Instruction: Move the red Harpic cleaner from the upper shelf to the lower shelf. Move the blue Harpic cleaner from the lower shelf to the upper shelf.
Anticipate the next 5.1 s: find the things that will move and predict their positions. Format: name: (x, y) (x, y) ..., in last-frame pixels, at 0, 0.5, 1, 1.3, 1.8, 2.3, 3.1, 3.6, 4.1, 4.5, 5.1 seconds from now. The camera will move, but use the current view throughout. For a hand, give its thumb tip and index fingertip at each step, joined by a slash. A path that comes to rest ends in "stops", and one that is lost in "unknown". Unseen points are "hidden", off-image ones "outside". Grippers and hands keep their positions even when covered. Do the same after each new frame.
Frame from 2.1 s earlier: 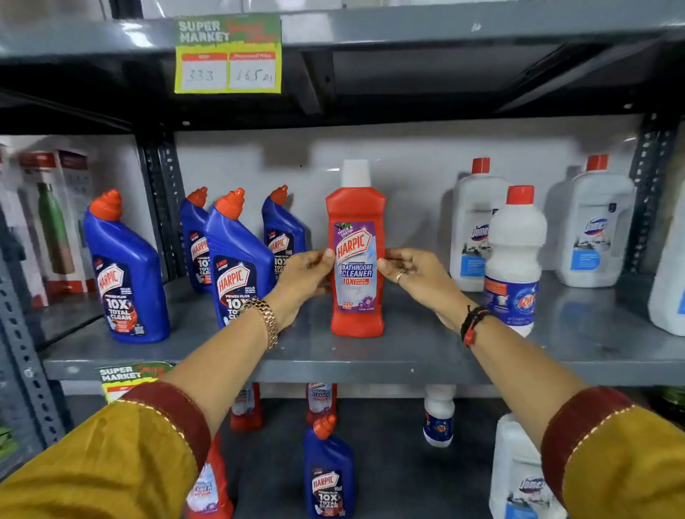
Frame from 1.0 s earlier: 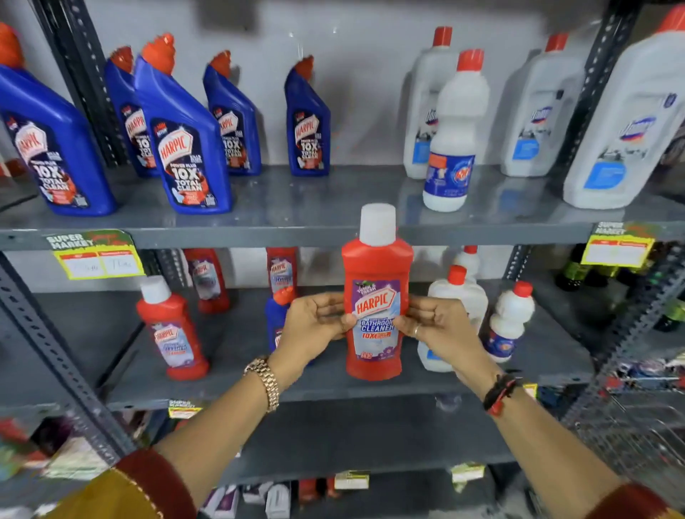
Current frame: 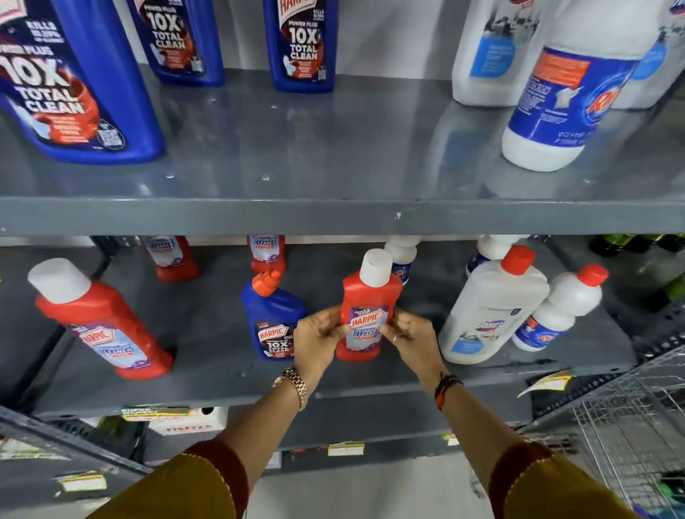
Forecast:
blue Harpic toilet cleaner bottle: (273, 318) (273, 318) (268, 320) (277, 355) (313, 349) outside outside outside outside outside (317, 11)
left hand: (349, 326)/(345, 307) (245, 370)/(244, 358) (266, 349)/(265, 324) (272, 377)/(272, 350) (275, 349)/(266, 281) (298, 67)/outside outside (81, 91)/(69, 60) (76, 88)/(66, 52) (85, 93)/(70, 58) (208, 296)/(200, 269)
right hand: (379, 328)/(377, 311) (348, 387)/(336, 379) (291, 346)/(296, 320) (303, 377)/(301, 342) (353, 354)/(351, 311) (372, 75)/(380, 17) (323, 123)/(330, 77) (313, 128)/(321, 89) (317, 130)/(320, 89) (320, 125)/(324, 88) (547, 276)/(556, 248)

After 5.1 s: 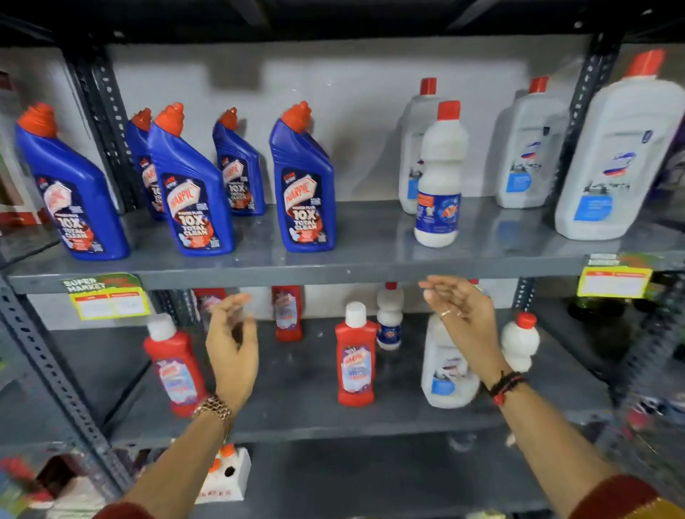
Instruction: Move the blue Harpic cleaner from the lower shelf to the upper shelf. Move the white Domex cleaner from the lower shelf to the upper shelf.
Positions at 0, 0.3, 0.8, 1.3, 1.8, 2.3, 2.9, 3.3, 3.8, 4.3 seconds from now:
large white Domex cleaner bottle: (449, 358) (449, 358) (453, 354) (454, 364) (531, 299) (528, 175) (504, 168) (508, 174) stops
small white Rin bottle with red cap: (441, 177) (441, 177) (441, 177) (441, 177) (441, 177) (441, 177) (441, 177) (441, 177) (438, 178) (490, 196)
left hand: (250, 313)/(249, 294) (355, 388)/(360, 372) (433, 372)/(420, 354) (454, 382)/(447, 359) (560, 331)/(530, 303) (541, 180)/(531, 175) (511, 169)/(503, 160) (454, 196)/(448, 173) (404, 241)/(392, 232) (400, 247)/(390, 232)
right hand: (425, 297)/(426, 281) (501, 373)/(498, 359) (477, 374)/(477, 358) (481, 369)/(483, 372) (591, 304)/(595, 311) (604, 167)/(585, 181) (581, 153)/(574, 142) (569, 165)/(563, 153) (424, 212)/(444, 184) (477, 258)/(493, 225)

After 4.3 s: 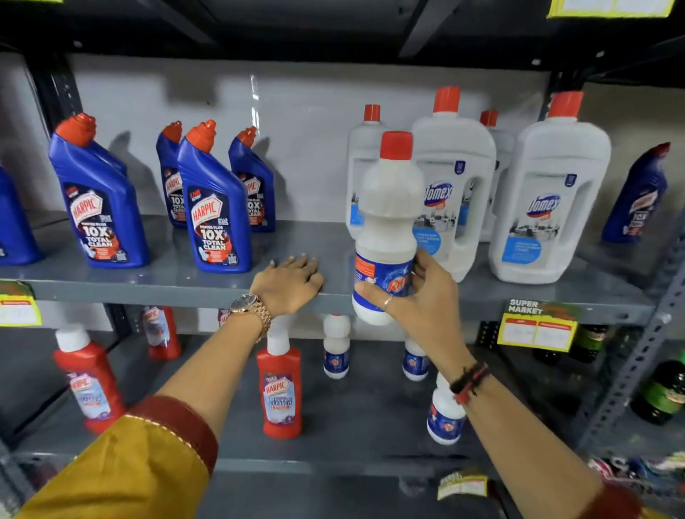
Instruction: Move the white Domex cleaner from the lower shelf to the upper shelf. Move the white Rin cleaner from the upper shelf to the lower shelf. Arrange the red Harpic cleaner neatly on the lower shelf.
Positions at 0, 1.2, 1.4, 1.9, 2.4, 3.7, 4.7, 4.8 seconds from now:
red Harpic bathroom cleaner bottle: (279, 385) (279, 385) (279, 385) (279, 385) (279, 385) (268, 381) (188, 374) (187, 374)
small white Rin bottle with red cap: (387, 230) (343, 394) (342, 391) (340, 394) (339, 394) (333, 393) stops
left hand: (316, 274)/(315, 257) (317, 269)/(316, 265) (316, 269)/(315, 265) (317, 269)/(315, 266) (316, 270)/(314, 267) (67, 283)/(86, 269) (38, 271)/(61, 265) (37, 271)/(61, 265)
right hand: (361, 297)/(388, 262) (324, 426)/(349, 398) (324, 431)/(347, 400) (327, 437)/(347, 411) (330, 451)/(350, 414) (243, 399)/(283, 388) (169, 408)/(203, 383) (168, 408)/(201, 384)

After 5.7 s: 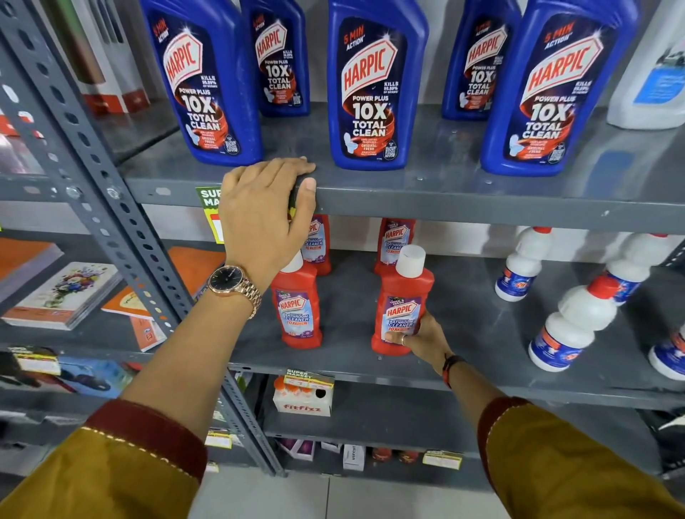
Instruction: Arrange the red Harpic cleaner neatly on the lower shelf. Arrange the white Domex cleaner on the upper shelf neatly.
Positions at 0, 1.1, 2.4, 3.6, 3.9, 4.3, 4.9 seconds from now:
red Harpic bathroom cleaner bottle: (401, 303) (401, 303) (410, 289) stops
blue Harpic toilet cleaner bottle: (554, 77) (554, 77) (559, 59) (607, 52) stops
left hand: (306, 174)/(306, 166) (305, 176)/(307, 168) (333, 174)/(330, 176) outside outside outside outside
right hand: (385, 338)/(400, 311) (388, 340)/(403, 309) (536, 145)/(550, 114) outside outside outside outside

